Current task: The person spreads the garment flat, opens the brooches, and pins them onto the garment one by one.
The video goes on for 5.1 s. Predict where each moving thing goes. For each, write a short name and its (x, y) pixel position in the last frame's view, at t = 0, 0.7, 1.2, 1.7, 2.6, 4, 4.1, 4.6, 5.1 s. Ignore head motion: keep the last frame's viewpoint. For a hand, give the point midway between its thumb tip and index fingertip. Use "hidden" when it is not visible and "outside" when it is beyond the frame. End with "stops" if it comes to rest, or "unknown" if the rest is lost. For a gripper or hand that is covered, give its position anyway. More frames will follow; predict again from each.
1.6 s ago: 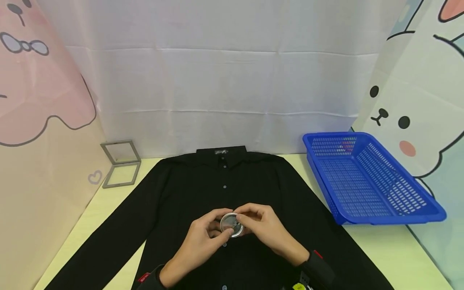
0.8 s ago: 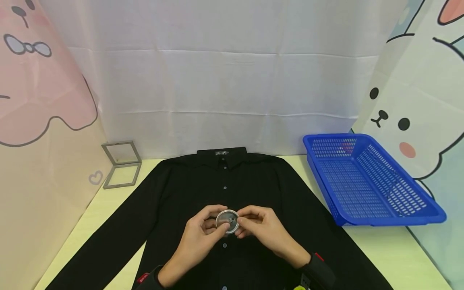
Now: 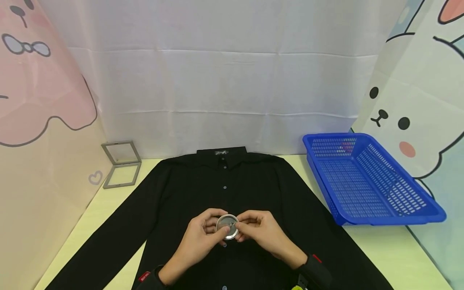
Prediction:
round pin badge with pink front and silver back: (228, 226) (227, 227) (227, 227) (227, 227) (226, 226) (219, 226) (216, 225) (206, 223) (192, 214)
left hand: (229, 222) (228, 222) (229, 222) (228, 222) (227, 222) (220, 222) (217, 221) (207, 220) (192, 212)
right hand: (233, 225) (233, 224) (233, 225) (233, 226) (232, 225) (226, 224) (223, 224) (214, 221) (216, 213)

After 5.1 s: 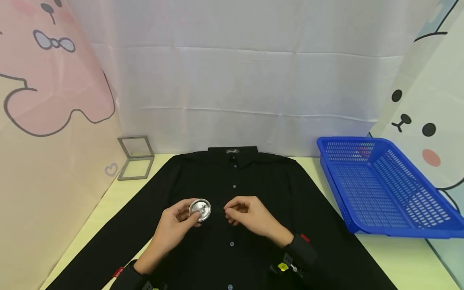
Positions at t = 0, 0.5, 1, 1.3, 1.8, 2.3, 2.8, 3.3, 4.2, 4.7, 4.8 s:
round pin badge with pink front and silver back: (200, 210) (185, 198) (184, 195) (185, 195) (185, 197) (185, 196) (190, 194) stops
left hand: (201, 208) (187, 197) (185, 193) (185, 193) (186, 196) (186, 196) (190, 194) stops
right hand: (224, 211) (224, 203) (221, 195) (217, 193) (215, 192) (215, 190) (215, 187) (216, 186) (222, 182) stops

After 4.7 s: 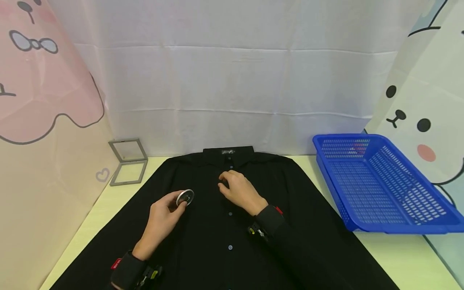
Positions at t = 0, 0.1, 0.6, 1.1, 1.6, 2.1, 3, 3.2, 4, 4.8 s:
left hand: (185, 198) (186, 198) (187, 195) (187, 194) (186, 194) (185, 190) (188, 189) (188, 188) (189, 189) (194, 194)
right hand: (218, 183) (218, 183) (215, 182) (210, 183) (206, 183) (203, 185) (201, 190) stops

